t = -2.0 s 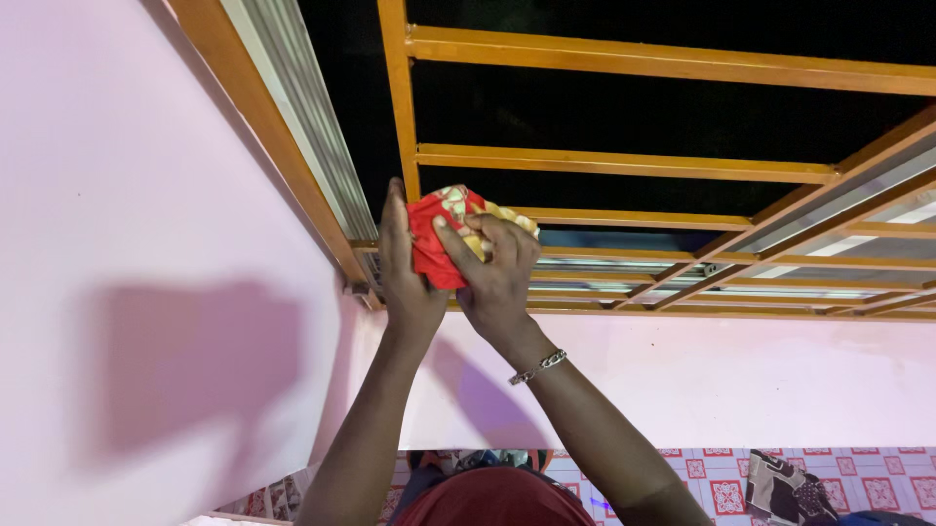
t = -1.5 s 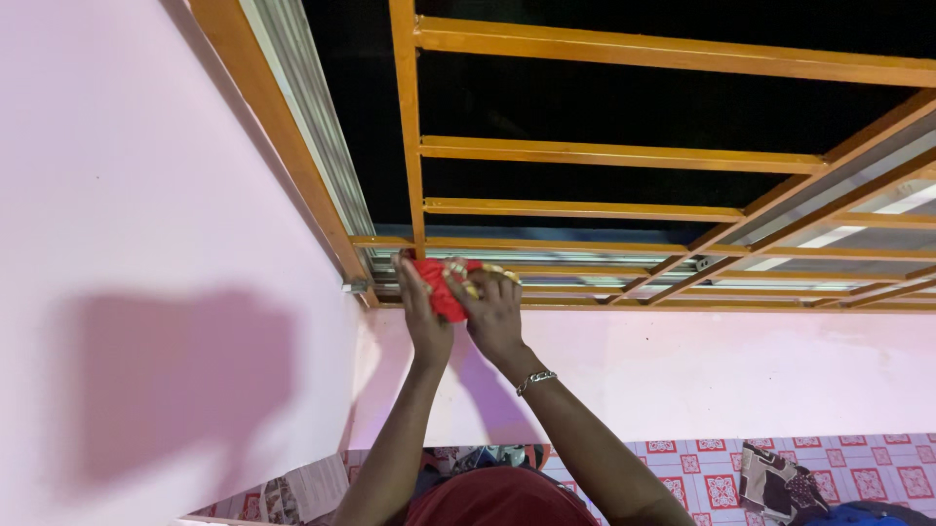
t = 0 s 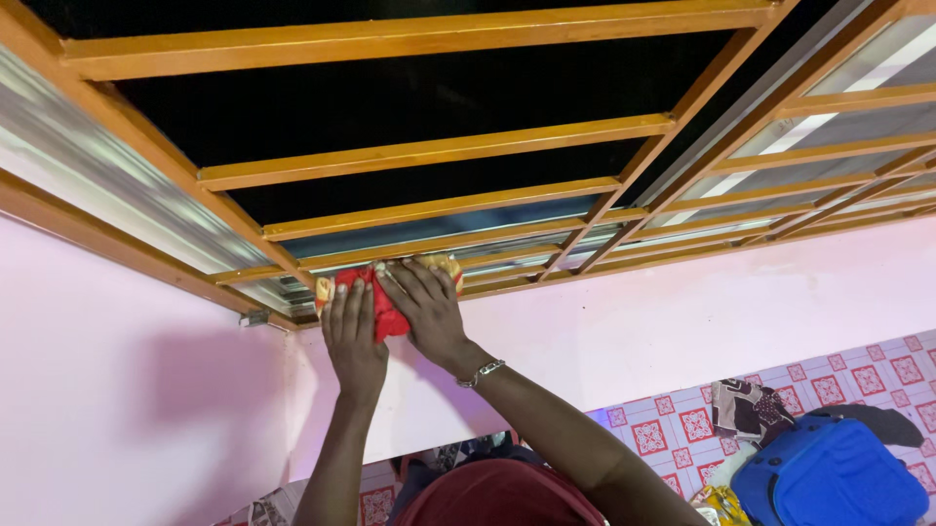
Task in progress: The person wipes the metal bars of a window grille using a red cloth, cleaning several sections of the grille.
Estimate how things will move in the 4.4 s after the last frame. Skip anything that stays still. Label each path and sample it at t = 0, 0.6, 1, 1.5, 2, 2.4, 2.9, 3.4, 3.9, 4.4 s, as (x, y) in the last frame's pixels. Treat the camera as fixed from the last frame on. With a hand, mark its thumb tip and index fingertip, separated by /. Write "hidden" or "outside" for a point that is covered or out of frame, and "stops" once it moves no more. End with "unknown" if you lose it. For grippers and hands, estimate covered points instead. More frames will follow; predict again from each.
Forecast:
red cloth with yellow floral pattern: (383, 295) (470, 294) (491, 296) (575, 246) (568, 257) (567, 277) (463, 277) (464, 278) (516, 248) (440, 256)
left hand: (370, 333)/(369, 290) (451, 310)/(455, 273) (469, 323)/(475, 285) (577, 274)/(599, 238) (564, 281)/(587, 254) (558, 300)/(581, 270) (442, 310)/(463, 278) (442, 296)/(455, 255) (494, 263)/(523, 222) (434, 280)/(432, 232)
right hand: (408, 312)/(385, 276) (487, 318)/(478, 271) (519, 316)/(497, 278) (574, 261)/(606, 227) (575, 259)/(587, 230) (579, 291)/(589, 252) (494, 306)/(471, 263) (489, 294)/(467, 255) (521, 254)/(526, 209) (448, 280)/(445, 234)

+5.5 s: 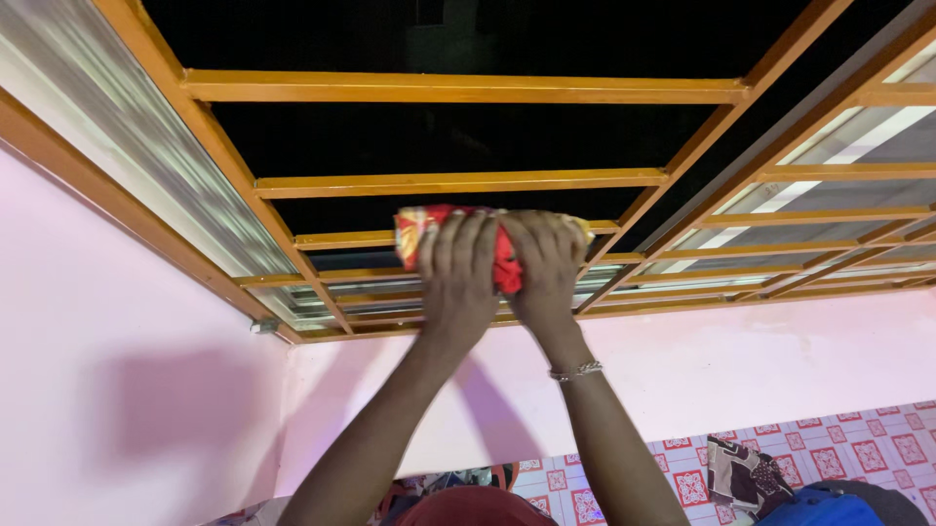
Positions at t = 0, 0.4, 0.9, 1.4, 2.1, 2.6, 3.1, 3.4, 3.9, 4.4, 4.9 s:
red cloth with yellow floral pattern: (496, 244) (467, 251) (268, 239) (334, 307) (510, 243) (682, 213) (603, 245) (625, 208) (637, 196) (337, 212) (585, 190)
left hand: (489, 258)/(489, 213) (437, 277)/(460, 225) (266, 260)/(191, 208) (318, 328)/(292, 278) (481, 255)/(495, 212) (689, 249)/(743, 218) (600, 284)/(633, 238) (631, 242)/(665, 198) (624, 240)/(673, 197) (308, 269)/(319, 186) (582, 211)/(593, 153)
right hand: (503, 251)/(506, 215) (468, 244)/(480, 219) (295, 287)/(257, 236) (368, 336)/(331, 292) (512, 257)/(520, 225) (679, 209)/(733, 186) (620, 267)/(639, 224) (630, 213)/(665, 175) (638, 206)/(694, 169) (358, 238)/(351, 181) (588, 183)/(608, 159)

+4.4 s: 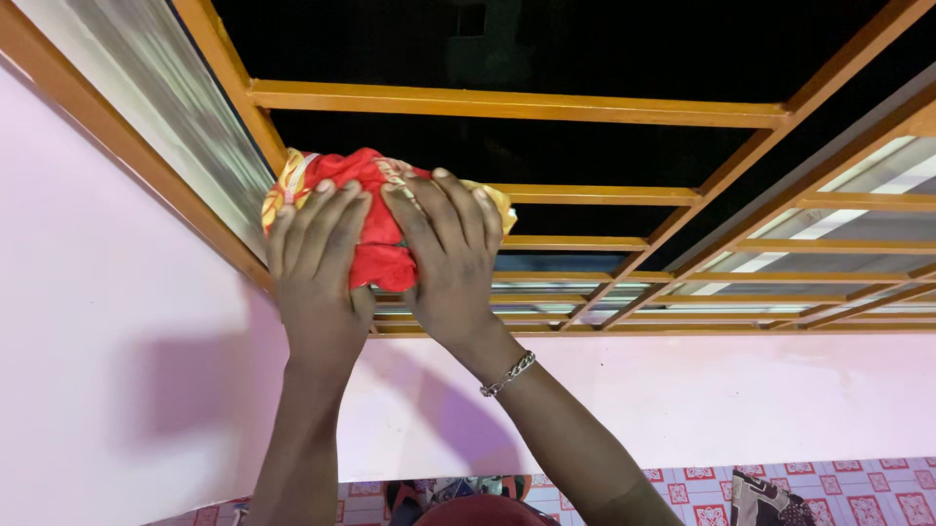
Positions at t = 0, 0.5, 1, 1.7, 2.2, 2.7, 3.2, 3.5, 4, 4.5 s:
red cloth with yellow floral pattern: (382, 216) (624, 211) (382, 217) (388, 267) (574, 256) (681, 225) (570, 287) (480, 291) (517, 291) (460, 314)
left hand: (350, 268)/(368, 191) (619, 231)/(635, 176) (379, 259)/(369, 202) (365, 305)/(371, 261) (557, 269)/(571, 227) (687, 260)/(732, 227) (552, 303)/(584, 276) (445, 319)/(475, 275) (494, 310)/(515, 276) (431, 339)/(450, 298)
right hand: (399, 242)/(397, 188) (627, 205)/(649, 182) (387, 234)/(391, 190) (409, 281)/(390, 249) (579, 260)/(589, 231) (702, 235)/(746, 209) (584, 295)/(616, 265) (488, 305)/(502, 264) (535, 295)/(538, 262) (484, 322)/(472, 291)

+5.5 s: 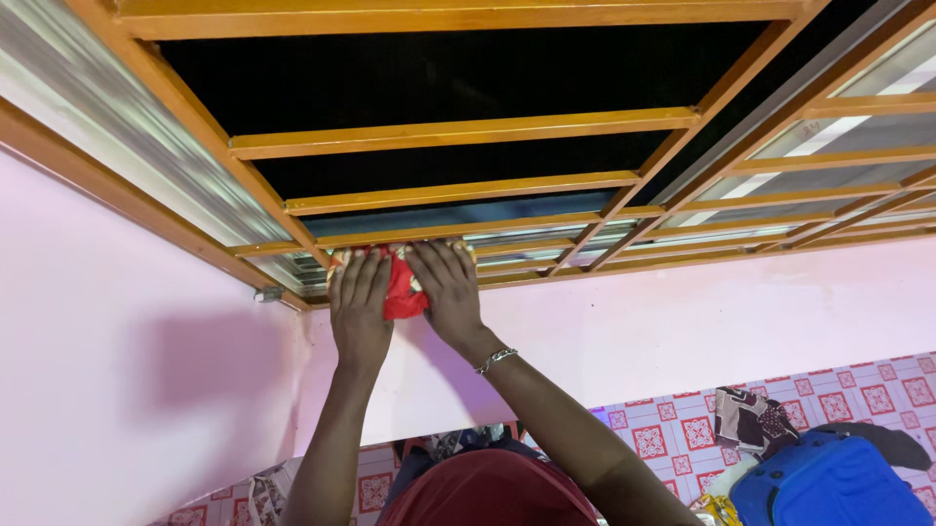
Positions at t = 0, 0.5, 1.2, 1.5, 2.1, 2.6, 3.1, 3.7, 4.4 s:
red cloth with yellow floral pattern: (401, 278) (513, 279) (466, 288) (553, 282) (549, 261) (630, 267) (669, 215) (693, 213) (718, 214)
left hand: (379, 301)/(385, 260) (491, 289)/(497, 248) (446, 309)/(448, 268) (541, 295)/(561, 258) (547, 285)/(572, 259) (624, 288)/(649, 256) (651, 229)/(683, 177) (682, 228)/(695, 167) (711, 213)/(702, 167)
right hand: (430, 296)/(411, 253) (535, 294)/(520, 256) (494, 299)/(475, 265) (582, 311)/(578, 267) (568, 285)/(581, 247) (630, 287)/(669, 242) (673, 258)/(706, 205) (696, 249)/(733, 199) (731, 247)/(738, 199)

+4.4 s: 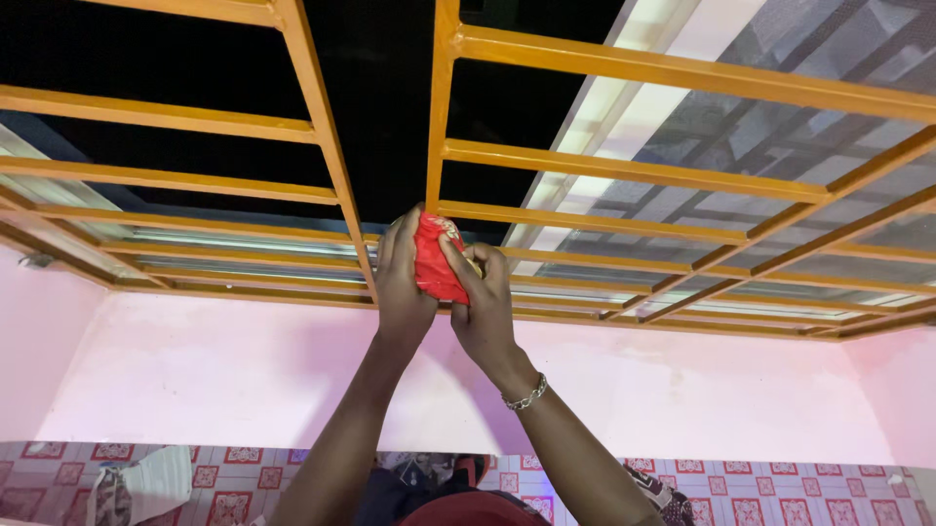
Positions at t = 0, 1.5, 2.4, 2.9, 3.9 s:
red cloth with yellow floral pattern: (439, 257) (678, 246) (683, 250) (498, 252) (488, 280)
left hand: (443, 256)/(415, 204) (656, 262)/(683, 218) (662, 271)/(690, 224) (491, 274)/(492, 231) (481, 296)/(480, 264)
right hand: (465, 296)/(446, 243) (706, 289)/(715, 233) (696, 252)/(711, 218) (523, 267)/(515, 225) (504, 290)/(493, 263)

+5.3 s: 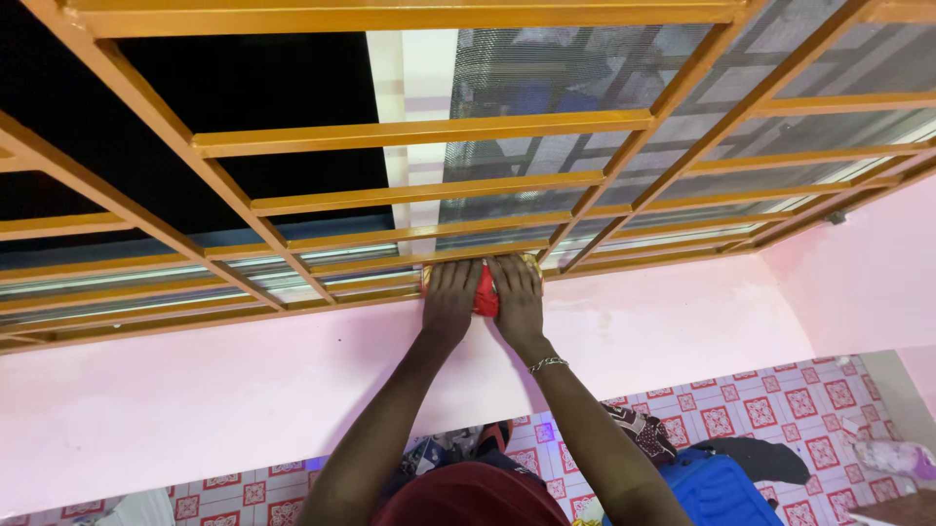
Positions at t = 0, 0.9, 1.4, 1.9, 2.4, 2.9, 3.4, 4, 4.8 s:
red cloth with yellow floral pattern: (483, 285) (515, 284) (369, 284) (540, 268) (365, 257) (560, 244) (347, 225) (605, 212) (487, 242)
left hand: (468, 289)/(473, 256) (501, 298)/(523, 268) (343, 313)/(355, 261) (528, 284)/(546, 252) (335, 294)/(355, 243) (558, 263)/(581, 223) (321, 258)/(332, 191) (615, 236)/(648, 181) (474, 265)/(492, 220)
right hand: (497, 291)/(491, 254) (529, 295)/(538, 251) (392, 298)/(377, 254) (555, 282)/(569, 240) (399, 275)/(379, 227) (571, 253)/(595, 207) (382, 240)/(364, 188) (607, 204)/(662, 169) (486, 267)/(510, 220)

